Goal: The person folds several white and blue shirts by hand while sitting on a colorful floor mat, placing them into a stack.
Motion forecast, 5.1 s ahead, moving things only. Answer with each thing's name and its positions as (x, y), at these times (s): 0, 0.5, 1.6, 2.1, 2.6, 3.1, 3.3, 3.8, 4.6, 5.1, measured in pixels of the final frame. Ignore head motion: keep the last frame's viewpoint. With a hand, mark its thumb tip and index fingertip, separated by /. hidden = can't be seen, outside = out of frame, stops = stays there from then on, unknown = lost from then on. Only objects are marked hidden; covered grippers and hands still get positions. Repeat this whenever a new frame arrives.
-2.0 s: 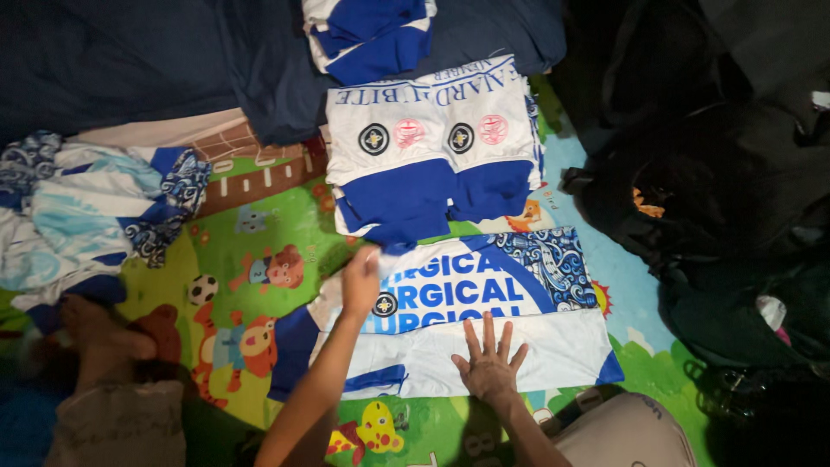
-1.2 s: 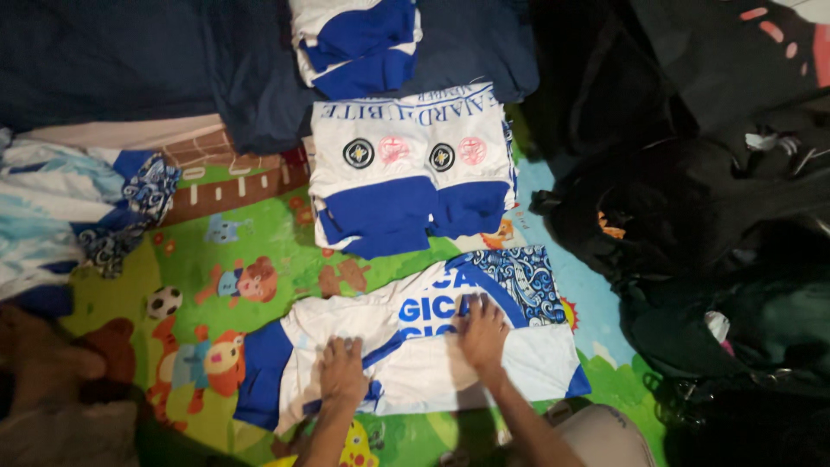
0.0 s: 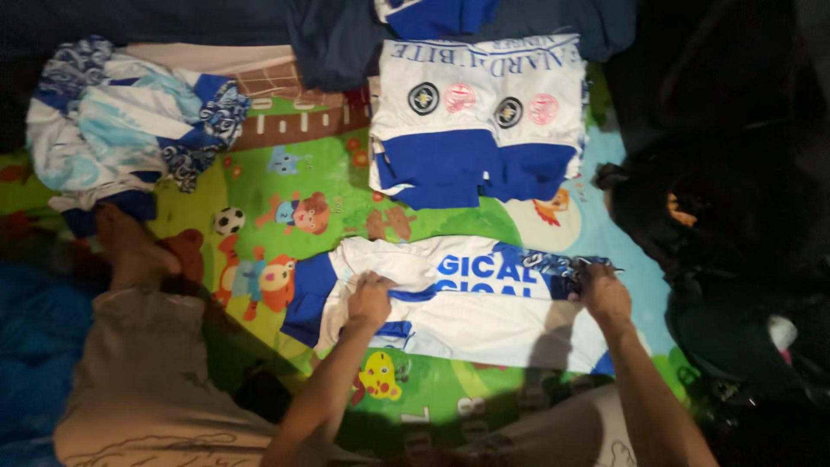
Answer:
white and blue printed shirt: (447, 301) (459, 324) (457, 317) (461, 319) (448, 319) (452, 315) (451, 315) (453, 315) (450, 323) (445, 322)
left hand: (385, 297)/(394, 283) (352, 301)/(367, 293) (344, 286)/(342, 267) (389, 302)/(382, 270) (387, 319)/(356, 272) (418, 343)/(405, 306) (412, 339)/(404, 305) (413, 346)/(408, 312) (385, 307)/(382, 286) (359, 306)/(347, 279)
right hand: (577, 283)/(587, 269) (609, 319)/(609, 310) (593, 354)/(594, 346) (574, 336)/(587, 316) (582, 327)/(602, 310) (591, 352)/(620, 349) (592, 338)/(605, 344) (614, 312)/(621, 293) (548, 320)/(554, 295) (462, 334)/(481, 298)

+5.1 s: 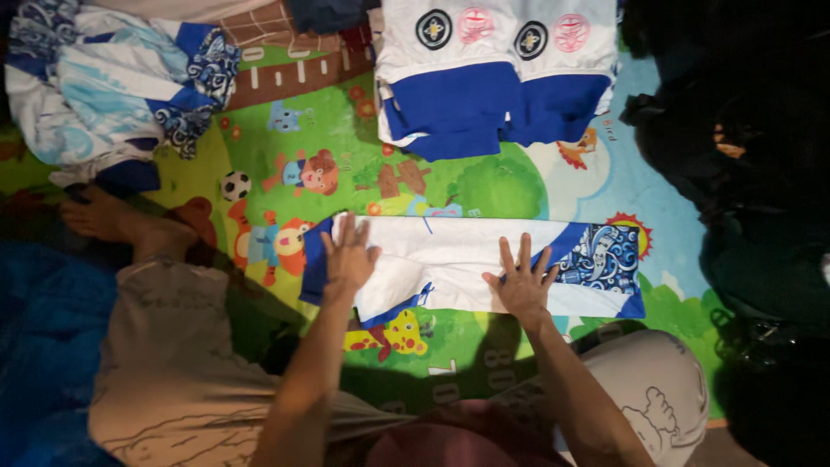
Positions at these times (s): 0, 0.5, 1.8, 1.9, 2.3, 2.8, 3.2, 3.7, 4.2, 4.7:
white and blue printed shirt: (467, 265) (468, 263) (476, 262) (474, 261) (467, 260) (469, 264) (475, 267) (434, 260) (436, 260) (495, 258)
left hand: (379, 251)/(365, 224) (409, 292)/(413, 271) (356, 254)/(347, 240) (370, 249)/(361, 234) (451, 291)/(452, 258) (452, 296)/(454, 260) (463, 299)/(465, 261) (476, 259)/(459, 245) (464, 286)/(460, 248) (492, 291)/(499, 278)
right hand: (484, 276)/(504, 240) (450, 283)/(445, 245) (429, 257)/(433, 256) (435, 256)/(436, 254) (603, 265)/(635, 260) (616, 274)/(645, 274) (628, 270)/(640, 258) (470, 284)/(468, 271) (532, 272)/(557, 260) (602, 261)/(607, 260)

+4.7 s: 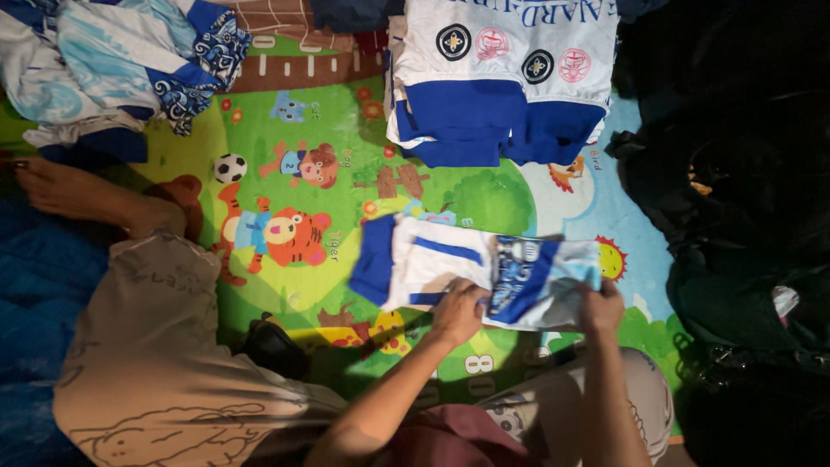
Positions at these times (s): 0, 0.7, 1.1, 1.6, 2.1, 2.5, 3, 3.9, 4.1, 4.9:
white and blue printed shirt: (480, 272) (458, 263) (454, 260) (450, 261) (445, 262) (460, 239) (500, 230) (591, 18) (606, 6) (582, 44)
left hand: (477, 305)/(485, 292) (422, 256)/(413, 252) (426, 249)/(414, 221) (461, 267)/(457, 237) (448, 315)/(443, 252) (449, 274)/(443, 243) (490, 204)/(506, 213) (563, 2)/outside outside (593, 62)/(603, 23)
right hand: (580, 280)/(585, 281) (448, 279)/(453, 261) (475, 263)/(497, 235) (459, 268)/(474, 236) (482, 266)/(488, 265) (484, 233)/(486, 234) (521, 259)/(538, 249) (480, 281)/(529, 247) (479, 276)/(533, 242) (474, 291)/(522, 253)

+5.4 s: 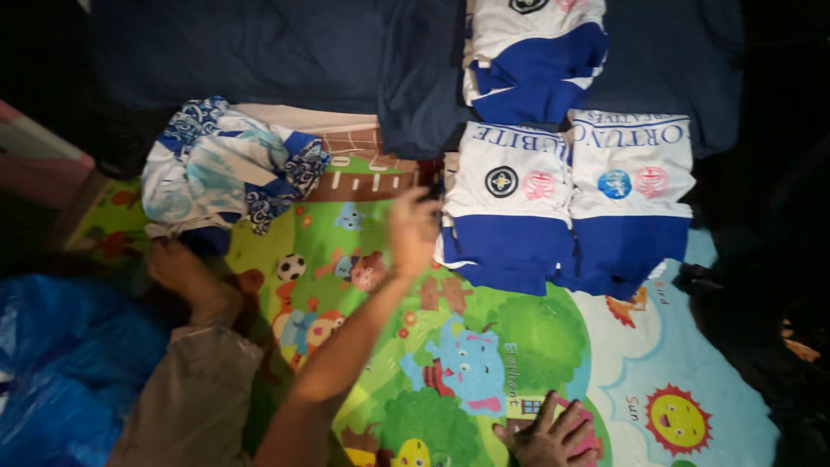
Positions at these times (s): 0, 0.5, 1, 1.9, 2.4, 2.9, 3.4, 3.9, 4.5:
white and blue printed shirt: (240, 171) (240, 171) (272, 182) (431, 273) (513, 338) (522, 380) (619, 429) (675, 429) outside
left hand: (429, 221)/(432, 201) (286, 225)/(277, 214) (288, 220)/(281, 210) (525, 387)/(533, 377) (547, 423)/(553, 394) (571, 465)/(574, 463) (590, 407)/(608, 356) (731, 402)/(747, 387) (621, 461)/(623, 399)
right hand: (497, 422)/(557, 391) (513, 436)/(570, 404) (523, 461)/(585, 426) (524, 447)/(584, 411) (568, 439)/(571, 440) (613, 445)/(620, 437) outside outside outside

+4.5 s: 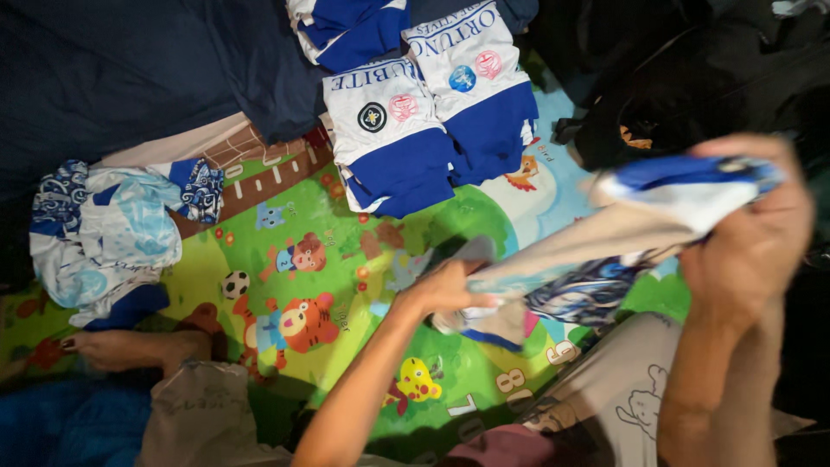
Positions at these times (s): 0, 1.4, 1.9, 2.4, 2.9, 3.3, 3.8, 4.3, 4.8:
white and blue printed shirt: (584, 253) (463, 275) (468, 286) (480, 288) (470, 292) (481, 285) (475, 287) (482, 289) (485, 282)
left hand: (497, 303)/(492, 260) (443, 311)/(444, 294) (429, 377)/(417, 359) (440, 307)/(430, 282) (429, 320)/(413, 272) (429, 319)/(428, 292) (477, 362)/(485, 344) (494, 395)/(505, 382) (504, 376)/(501, 369)
right hand: (681, 186)/(691, 163) (565, 293)/(584, 282) (620, 288)/(625, 286) (558, 303)/(573, 269) (599, 319)/(601, 312) (597, 320)/(602, 298) (578, 282)/(583, 270) (575, 257)/(585, 241) (577, 267)/(583, 243)

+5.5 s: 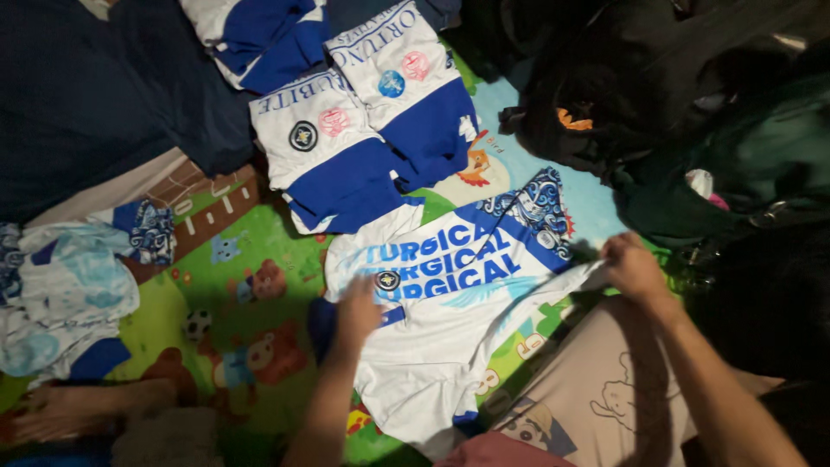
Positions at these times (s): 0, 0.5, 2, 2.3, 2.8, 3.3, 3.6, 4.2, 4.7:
white and blue printed shirt: (441, 292) (444, 298) (452, 270) (454, 267) (464, 265) (461, 271) (456, 284) stops
left hand: (388, 311)/(375, 278) (448, 403)/(453, 384) (379, 329)/(350, 325) (342, 325)/(332, 323) (314, 297)/(308, 290) (321, 313)/(319, 314) (337, 336)/(332, 339) (333, 332)/(323, 335) (358, 347)/(341, 346)
right hand: (603, 268)/(606, 257) (599, 243)/(599, 238) (591, 236)/(597, 239) (593, 229)/(593, 231) (629, 220)/(622, 204) (623, 232)/(613, 233) (591, 272)/(604, 270) (601, 265)/(609, 268) (586, 253)/(598, 241)

